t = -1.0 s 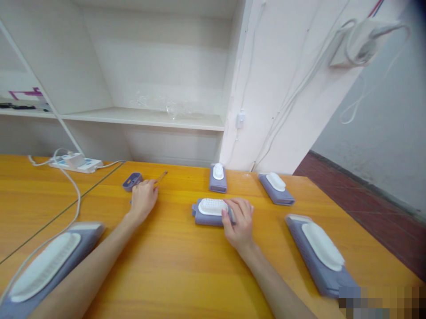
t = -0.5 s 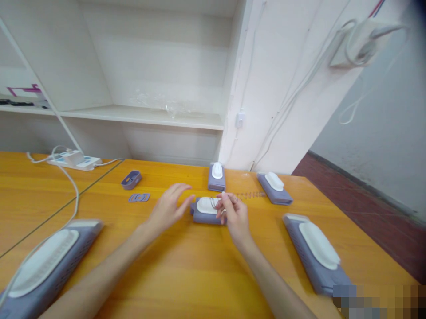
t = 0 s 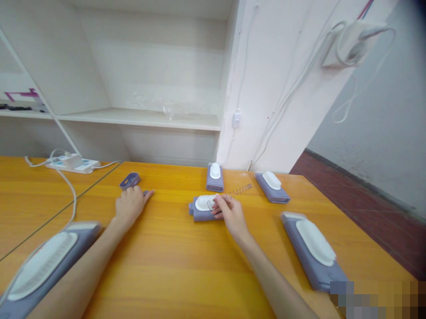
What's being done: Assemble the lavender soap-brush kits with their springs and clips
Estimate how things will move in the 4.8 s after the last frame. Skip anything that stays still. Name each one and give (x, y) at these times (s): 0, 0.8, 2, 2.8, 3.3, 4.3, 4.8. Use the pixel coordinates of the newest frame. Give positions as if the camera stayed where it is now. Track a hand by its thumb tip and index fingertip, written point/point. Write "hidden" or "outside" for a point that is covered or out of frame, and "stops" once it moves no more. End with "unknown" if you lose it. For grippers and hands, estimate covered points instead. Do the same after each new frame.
long metal coil spring: (233, 194) (245, 199) (239, 206) (237, 208) (236, 207) (234, 198) (234, 200)
flat lavender plastic clip: (142, 194) (207, 190) (214, 190) (213, 191) stops
left hand: (152, 192)/(139, 193) (213, 191)/(215, 184) (218, 197)/(219, 186) (216, 194)/(217, 187) (215, 194)/(218, 186) (220, 199)/(221, 185) (217, 198)/(218, 184)
right hand: (218, 195)/(216, 203) (223, 191)/(222, 191) (218, 197)/(219, 190) (220, 199)/(219, 190) (220, 199)/(219, 192) (217, 197)/(220, 197) (216, 200)/(216, 193)

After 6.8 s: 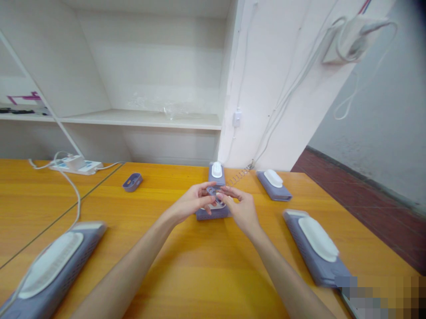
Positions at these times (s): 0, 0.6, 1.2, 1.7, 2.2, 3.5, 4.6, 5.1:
long metal coil spring: (235, 178) (237, 178) (235, 178) (236, 178) (236, 179) (236, 178) (228, 177) (224, 178)

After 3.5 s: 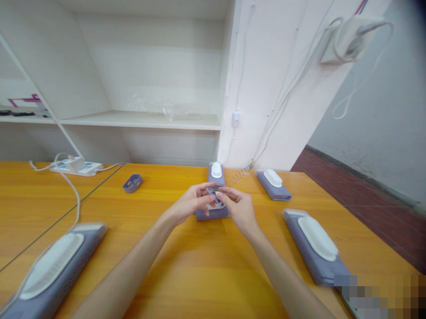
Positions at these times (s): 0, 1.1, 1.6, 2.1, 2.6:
long metal coil spring: (235, 178) (227, 177) (224, 178) (223, 180) (218, 190)
flat lavender plastic clip: (214, 193) (214, 194) (214, 197) (214, 201) (214, 204)
right hand: (218, 194)/(218, 189) (217, 196)/(217, 189) (221, 195)/(218, 193) (221, 196)/(218, 199) (218, 199)/(218, 201)

